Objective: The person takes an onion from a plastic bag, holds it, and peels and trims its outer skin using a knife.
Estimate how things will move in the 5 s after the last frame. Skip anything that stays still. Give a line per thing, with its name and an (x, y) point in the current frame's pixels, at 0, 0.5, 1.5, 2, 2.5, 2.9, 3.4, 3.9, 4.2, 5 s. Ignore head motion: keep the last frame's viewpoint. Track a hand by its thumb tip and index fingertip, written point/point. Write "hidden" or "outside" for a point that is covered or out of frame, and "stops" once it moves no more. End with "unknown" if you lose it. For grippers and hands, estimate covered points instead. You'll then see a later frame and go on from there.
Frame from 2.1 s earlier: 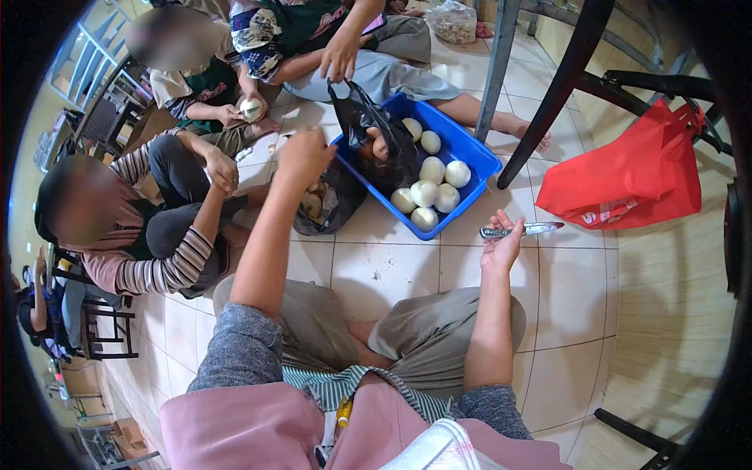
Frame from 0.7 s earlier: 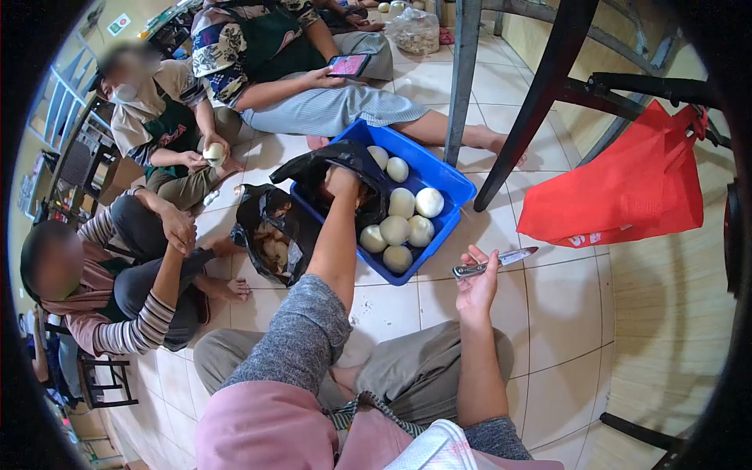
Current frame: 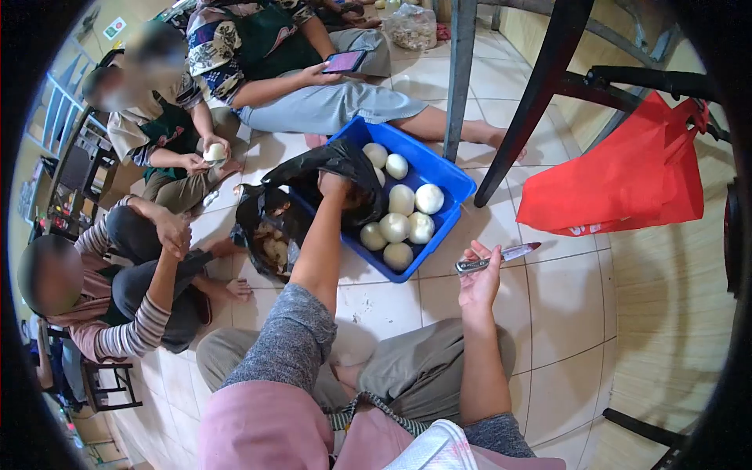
black plastic bag of onions: (335, 180) (338, 206) (338, 198) (342, 188) (345, 187) (344, 186) (339, 208) (330, 208) (330, 208) (349, 221)
brown onion: hidden hidden hidden hidden hidden hidden (289, 179) (210, 172) (231, 181) (254, 194)
brown onion: hidden hidden hidden hidden hidden hidden (311, 202) (227, 193) (230, 198) (239, 211)
left hand: (349, 158)/(333, 155) (355, 220)/(331, 192) (339, 235)/(332, 231) (373, 197)/(347, 185) (372, 203)/(350, 186) (371, 200)/(355, 188) (274, 185)/(302, 181) (200, 171)/(210, 172) (238, 176)/(227, 185) (316, 185)/(323, 197)

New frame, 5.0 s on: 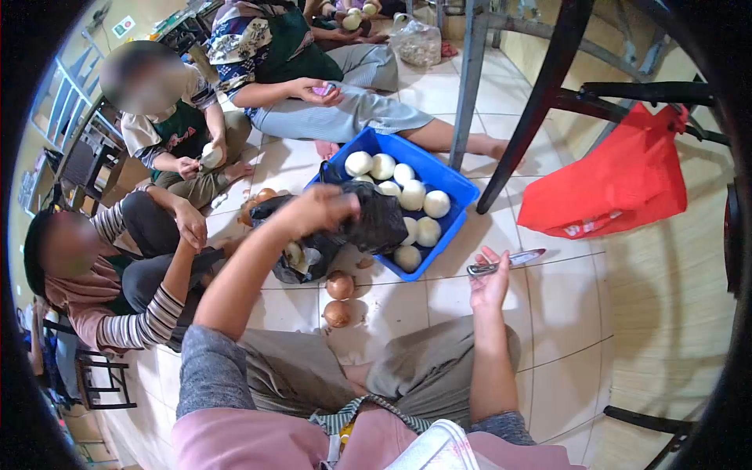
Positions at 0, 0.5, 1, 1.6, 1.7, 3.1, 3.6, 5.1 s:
kitchen knife: (506, 262) (503, 258) (500, 253) (499, 252) (501, 252) (294, 408) (343, 283) (356, 294)
black plastic bag of onions: (370, 217) (393, 132) (411, 68) (401, 120) (401, 120) hidden hidden hidden
black plastic bag of peels: (301, 249) (301, 249) (301, 249) (301, 249) (301, 249) (301, 249) (283, 254) (286, 274)

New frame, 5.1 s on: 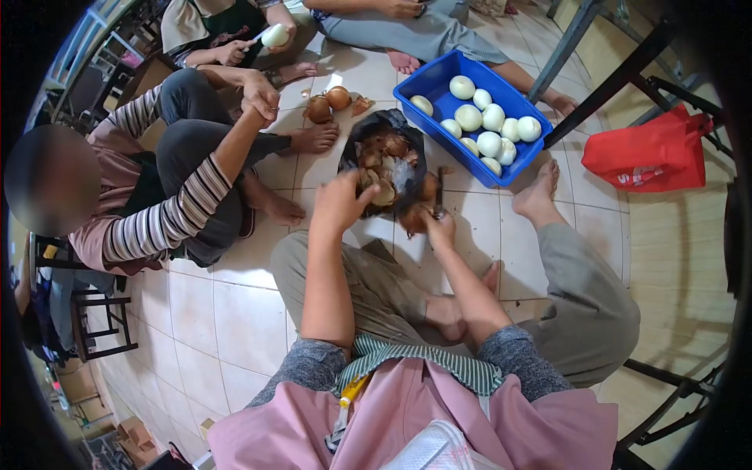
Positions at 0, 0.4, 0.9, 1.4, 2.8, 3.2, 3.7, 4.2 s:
kitchen knife: (439, 197) (475, 201) (411, 152) (429, 135) (431, 132) (412, 156) (420, 141) (376, 155)
brown onion: (415, 217) (445, 210) (428, 200) (405, 188) (365, 155) stops
left hand: (376, 189)/(361, 180) (411, 216)/(403, 215) (388, 222)/(375, 208) (410, 187)/(401, 174) (368, 153)/(358, 146) (392, 164)/(370, 140) (386, 160)/(359, 140) (392, 164)/(363, 141)
right hand: (420, 211)/(430, 207) (451, 198)/(457, 194) (400, 154)/(410, 151) (415, 153)/(427, 149) (414, 148)/(414, 144) (387, 155)/(399, 144) (406, 140)/(412, 134) (388, 165)/(390, 144)

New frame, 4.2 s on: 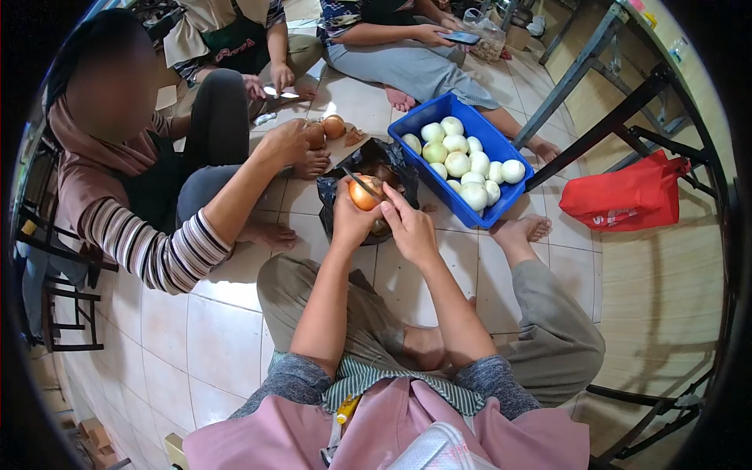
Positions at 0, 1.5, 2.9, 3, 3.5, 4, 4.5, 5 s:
kitchen knife: (374, 193) (373, 202) (365, 195) (372, 195) (405, 193) (391, 188) (365, 189) (372, 192)
brown onion: (365, 193) (367, 203) (358, 206) (357, 205) (350, 202) (347, 194) (358, 191) (354, 196)
left hand: (386, 202)/(360, 177) (348, 189)/(365, 188) (340, 183)/(361, 188) (343, 181)/(364, 189) (338, 181)/(359, 189) (323, 184)/(353, 179) (337, 190)/(359, 179) (331, 192)/(354, 180)
right hand: (385, 204)/(388, 184) (380, 215)/(389, 192) (374, 206)/(375, 188) (383, 202)/(377, 193) (410, 187)/(399, 188) (395, 193)/(390, 183) (373, 202)/(379, 183) (379, 201)/(374, 192)

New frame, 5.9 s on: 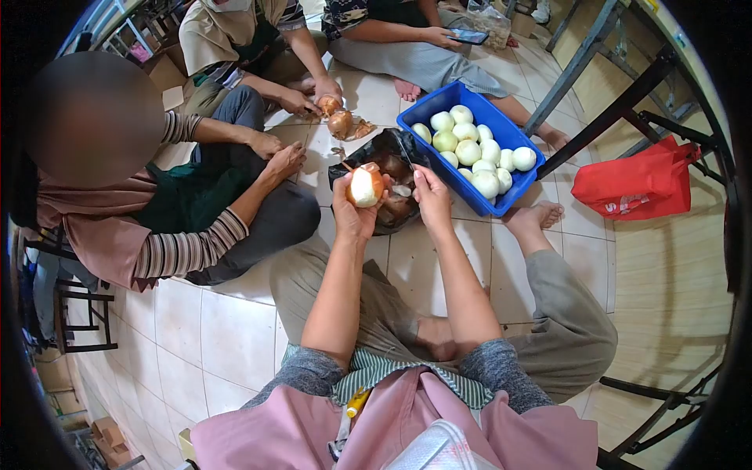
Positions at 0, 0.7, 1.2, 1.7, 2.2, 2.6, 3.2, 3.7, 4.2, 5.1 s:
kitchen knife: (411, 166) (410, 164) (373, 177) (391, 168) (395, 169) (401, 166) (405, 181) (372, 177) (368, 175) (390, 169)
brown onion: (364, 187) (363, 184) (368, 176) (368, 181) (357, 176) (358, 183) (353, 175) (364, 181) (363, 183) (351, 182)
left hand: (348, 173)/(369, 166) (348, 170)/(365, 165) (358, 172)/(372, 165) (362, 176)/(367, 167) (349, 173)/(358, 162) (350, 170)/(364, 168) (371, 174)/(346, 159) (382, 189)/(356, 164) (380, 188)/(360, 164) (362, 188)/(343, 163)
right hand: (414, 171)/(407, 167) (415, 170)/(408, 167) (382, 188)/(389, 170) (398, 177)/(396, 167) (397, 178)/(393, 165) (408, 174)/(400, 169) (400, 193)/(406, 193) (388, 189)/(391, 171) (380, 185)/(377, 170) (398, 177)/(390, 170)

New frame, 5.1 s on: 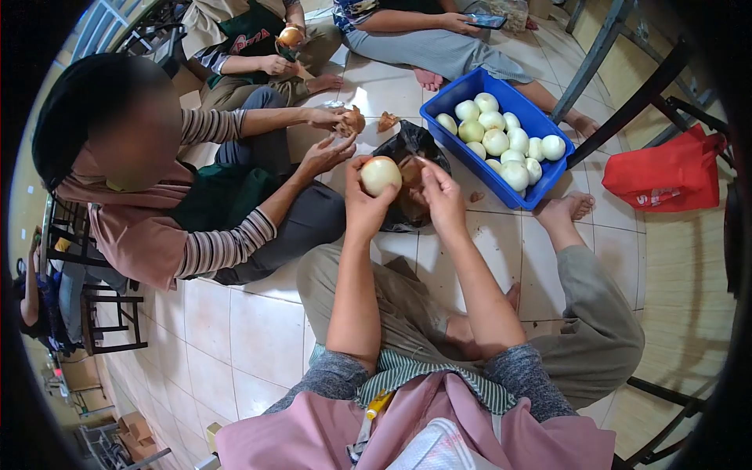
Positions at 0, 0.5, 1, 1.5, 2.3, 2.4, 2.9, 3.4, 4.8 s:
kitchen knife: (418, 161) (455, 153) (417, 174) (404, 161) (425, 154) (439, 151) (424, 159) (407, 167) (423, 150)
brown onion: (380, 176) (352, 165) (370, 165) (385, 169) (390, 170) (379, 168) (386, 172) (388, 169) (378, 163)
left hand: (391, 181)/(371, 157) (328, 163)/(354, 150) (371, 161)/(360, 148) (408, 177)/(378, 150) (407, 180)/(379, 152) (391, 176)/(367, 152) (395, 176)/(378, 153) (402, 170)/(372, 156) (360, 166)/(370, 152)
right hand: (427, 169)/(419, 163) (460, 159)/(457, 152) (415, 169)/(416, 171) (414, 173)/(413, 158) (434, 161)/(428, 152) (441, 162)/(436, 155) (429, 162)/(416, 161) (414, 171)/(411, 166) (430, 156)/(417, 151)

